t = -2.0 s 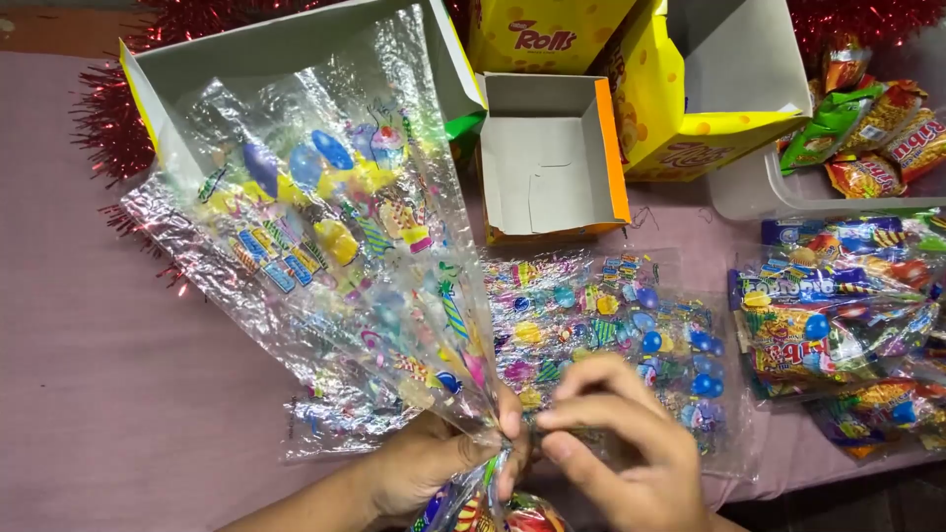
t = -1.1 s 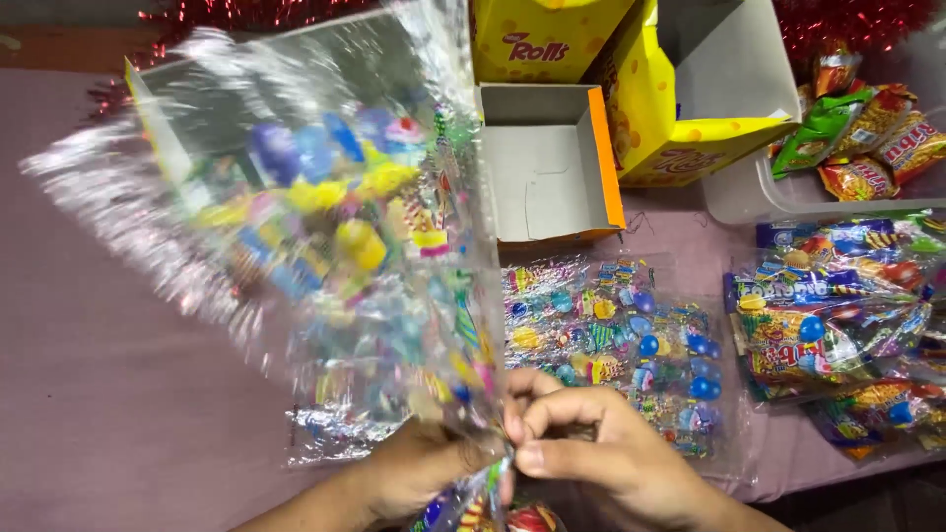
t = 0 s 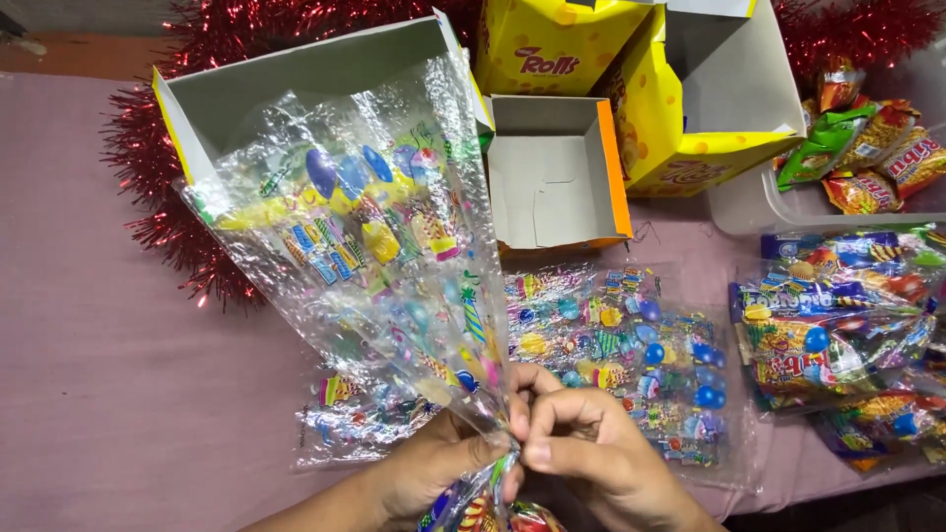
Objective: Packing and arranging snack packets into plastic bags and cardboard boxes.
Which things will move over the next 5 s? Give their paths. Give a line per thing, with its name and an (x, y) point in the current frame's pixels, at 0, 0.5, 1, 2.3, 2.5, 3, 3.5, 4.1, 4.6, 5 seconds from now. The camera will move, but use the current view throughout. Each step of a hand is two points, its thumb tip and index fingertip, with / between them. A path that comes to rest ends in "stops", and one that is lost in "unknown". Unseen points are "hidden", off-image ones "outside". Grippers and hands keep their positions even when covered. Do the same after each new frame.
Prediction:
printed cellophane bag filled with snacks: (446, 369) (451, 368) (458, 384) (462, 386) (445, 370) (423, 288) (480, 262) (402, 295) (401, 325) (500, 259)
left hand: (508, 441)/(522, 435) (502, 434)/(518, 432) (509, 453)/(532, 445) (511, 451)/(533, 446) (498, 433)/(516, 425) (452, 345)/(479, 311) (508, 385)/(506, 337) (414, 314)/(429, 263) (375, 278)/(379, 324) (516, 420)/(513, 341)
right hand: (527, 453)/(539, 464) (499, 456)/(536, 441) (527, 455)/(531, 465) (523, 462)/(526, 462) (551, 469)/(527, 419) (509, 480)/(531, 376) (517, 427)/(559, 343) (500, 462)/(516, 372) (494, 469)/(506, 390) (576, 405)/(575, 343)

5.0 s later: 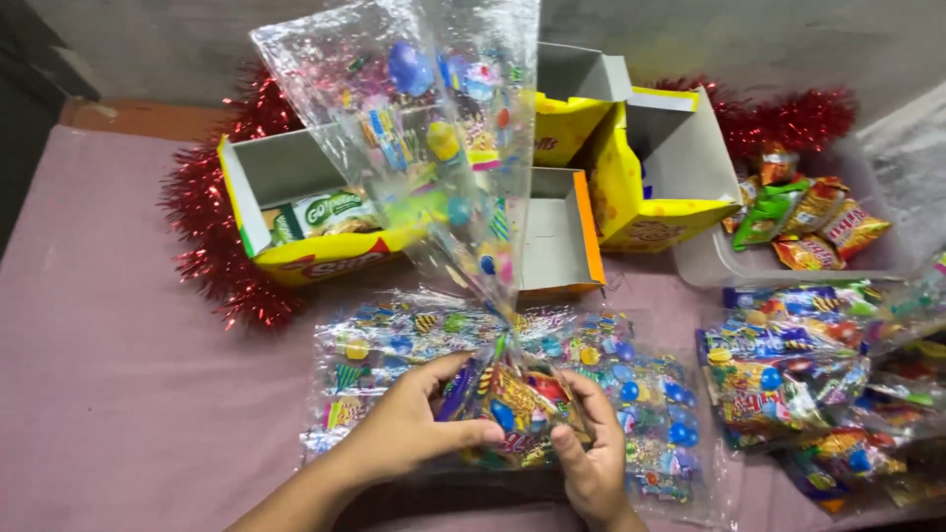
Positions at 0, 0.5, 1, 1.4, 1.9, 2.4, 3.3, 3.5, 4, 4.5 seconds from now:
printed cellophane bag filled with snacks: (491, 296) (499, 301) (492, 281) (496, 272) (501, 273) (507, 278) (502, 279) stops
left hand: (502, 435)/(502, 368) (480, 397)/(500, 397) (483, 429)/(464, 332) (478, 404)/(476, 330) (472, 397)/(471, 329) (466, 394)/(472, 332) (466, 398)/(470, 335) (470, 409)/(467, 334) (469, 399)/(465, 331) (463, 392)/(456, 329)
right hand: (557, 427)/(558, 374) (562, 424)/(562, 387) (552, 407)/(554, 368) (563, 397)/(567, 372) stops

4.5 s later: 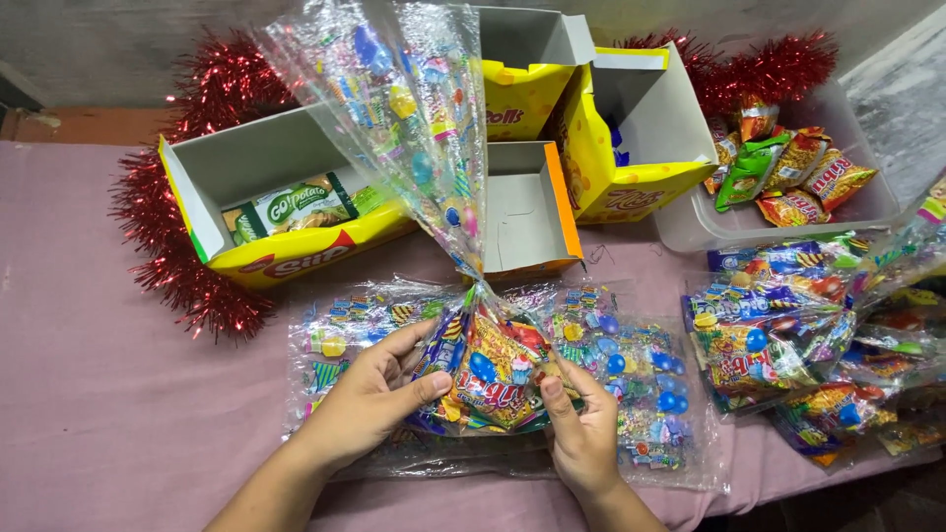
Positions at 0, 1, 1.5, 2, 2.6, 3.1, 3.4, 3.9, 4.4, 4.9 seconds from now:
printed cellophane bag filled with snacks: (470, 263) (661, 335) (869, 401) (846, 357) (825, 346) (836, 356) (861, 375) (872, 388) stops
empty clear bag with party print: (569, 337) (569, 337) (569, 337) (569, 337) (569, 337) (569, 337) (569, 337) (569, 337) (569, 337) (514, 423)
left hand: (445, 383)/(435, 319) (632, 427)/(658, 384) (856, 478)/(874, 432) (824, 439)/(833, 381) (805, 410)/(822, 345) (805, 407)/(829, 344) (797, 419)/(824, 348) (629, 437)/(643, 361) (511, 457)/(510, 363) (511, 440)/(506, 423)
right hand: (546, 378)/(532, 348) (660, 467)/(714, 404) (837, 493)/(873, 469) (822, 453)/(891, 433) (795, 423)/(911, 411) (785, 429)/(922, 427) (797, 439)/outside (713, 413)/(735, 384) (621, 384)/(640, 342) (647, 384)/(663, 356)

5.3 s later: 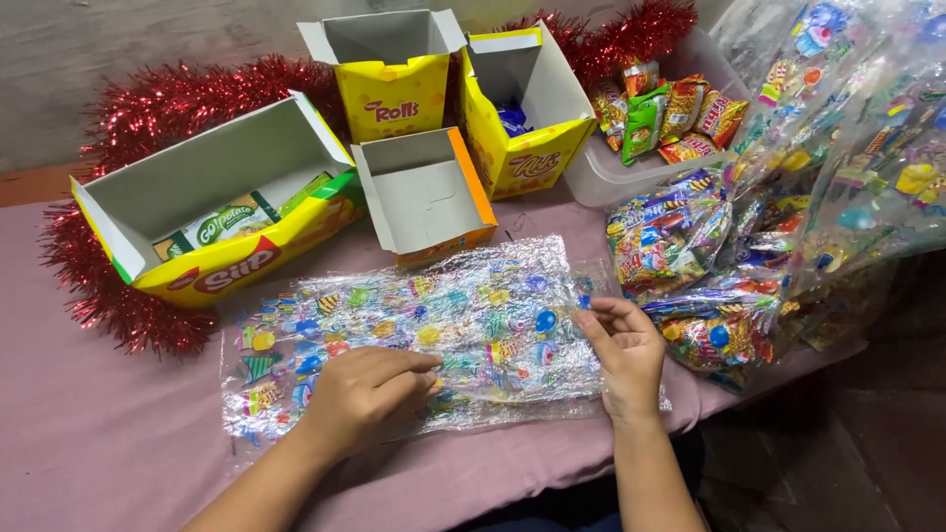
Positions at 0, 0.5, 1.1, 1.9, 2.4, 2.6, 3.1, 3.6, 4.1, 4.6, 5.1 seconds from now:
empty clear bag with party print: (414, 340) (421, 348) (416, 347) (405, 349) (395, 345) (415, 351) (403, 342) (404, 349) (392, 344) (389, 338) (385, 339)
left hand: (434, 383)/(421, 382) (443, 406)/(427, 395) (452, 429)/(451, 366) (449, 428)/(416, 343) (442, 403)/(407, 349) (443, 409)/(426, 372) (443, 384)/(436, 361) (440, 387)/(445, 360) (418, 365)/(429, 338) (386, 347)/(417, 311) (376, 341)/(408, 334)
right hand: (580, 319)/(592, 302) (589, 320)/(594, 308) (591, 318)/(585, 310) (495, 464)/(462, 410) (519, 428)/(493, 395) (623, 345)/(611, 329) (589, 412)/(589, 370) (591, 362)/(599, 343) (600, 363)/(596, 363) (604, 384)/(598, 384) (616, 394)/(617, 395)

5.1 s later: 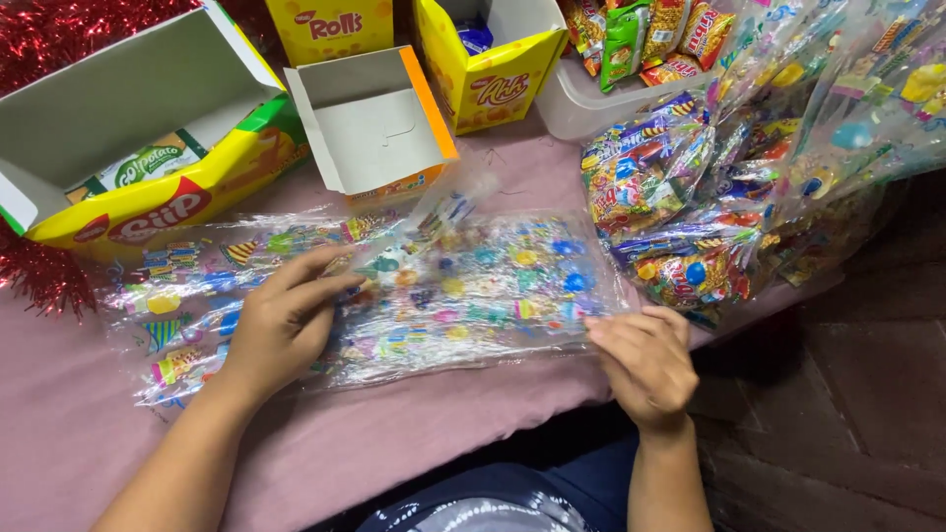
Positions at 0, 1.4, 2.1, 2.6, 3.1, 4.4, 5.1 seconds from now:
empty clear bag with party print: (325, 288) (386, 288) (383, 282) (376, 285) (372, 284) (368, 284) (400, 305)
left hand: (327, 293)/(361, 283) (179, 277)/(190, 272) (174, 265)/(190, 283) (167, 264)/(184, 271) (164, 261)/(178, 268) (154, 259)/(158, 271) (228, 269)/(202, 273)
right hand: (585, 337)/(585, 338) (547, 169)/(560, 139) (534, 187)/(540, 181) (526, 190)/(540, 185) (528, 183)/(532, 180) (589, 172)/(535, 193) (566, 276)/(472, 216)

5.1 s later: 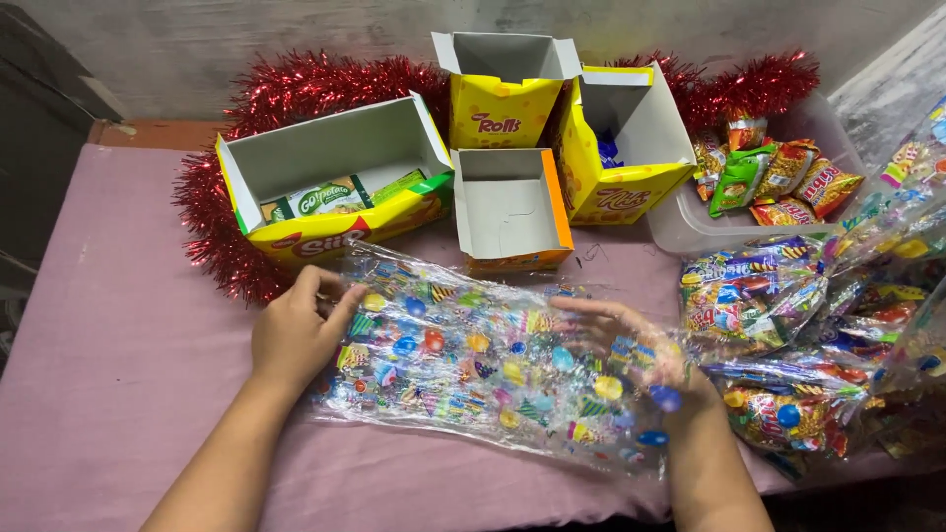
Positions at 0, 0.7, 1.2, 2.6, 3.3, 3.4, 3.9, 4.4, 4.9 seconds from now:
empty clear bag with party print: (495, 362) (408, 384) (492, 325) (499, 310) (494, 306) (494, 313) (487, 312) (443, 314) (469, 312)
left hand: (360, 292)/(338, 290) (442, 431)/(446, 309) (444, 496)/(463, 403) (413, 496)/(433, 314) (451, 461)/(388, 312) (424, 409)/(411, 318) (386, 361)/(393, 279) (383, 339)/(371, 319) (393, 347)/(395, 307)
right hand: (662, 380)/(577, 301) (454, 358)/(438, 326) (627, 316)/(586, 283) (548, 308)/(552, 273) (523, 318)/(528, 334) (505, 325)/(505, 323) (531, 307)/(520, 312) (506, 306)/(502, 300) (536, 293)/(519, 292)

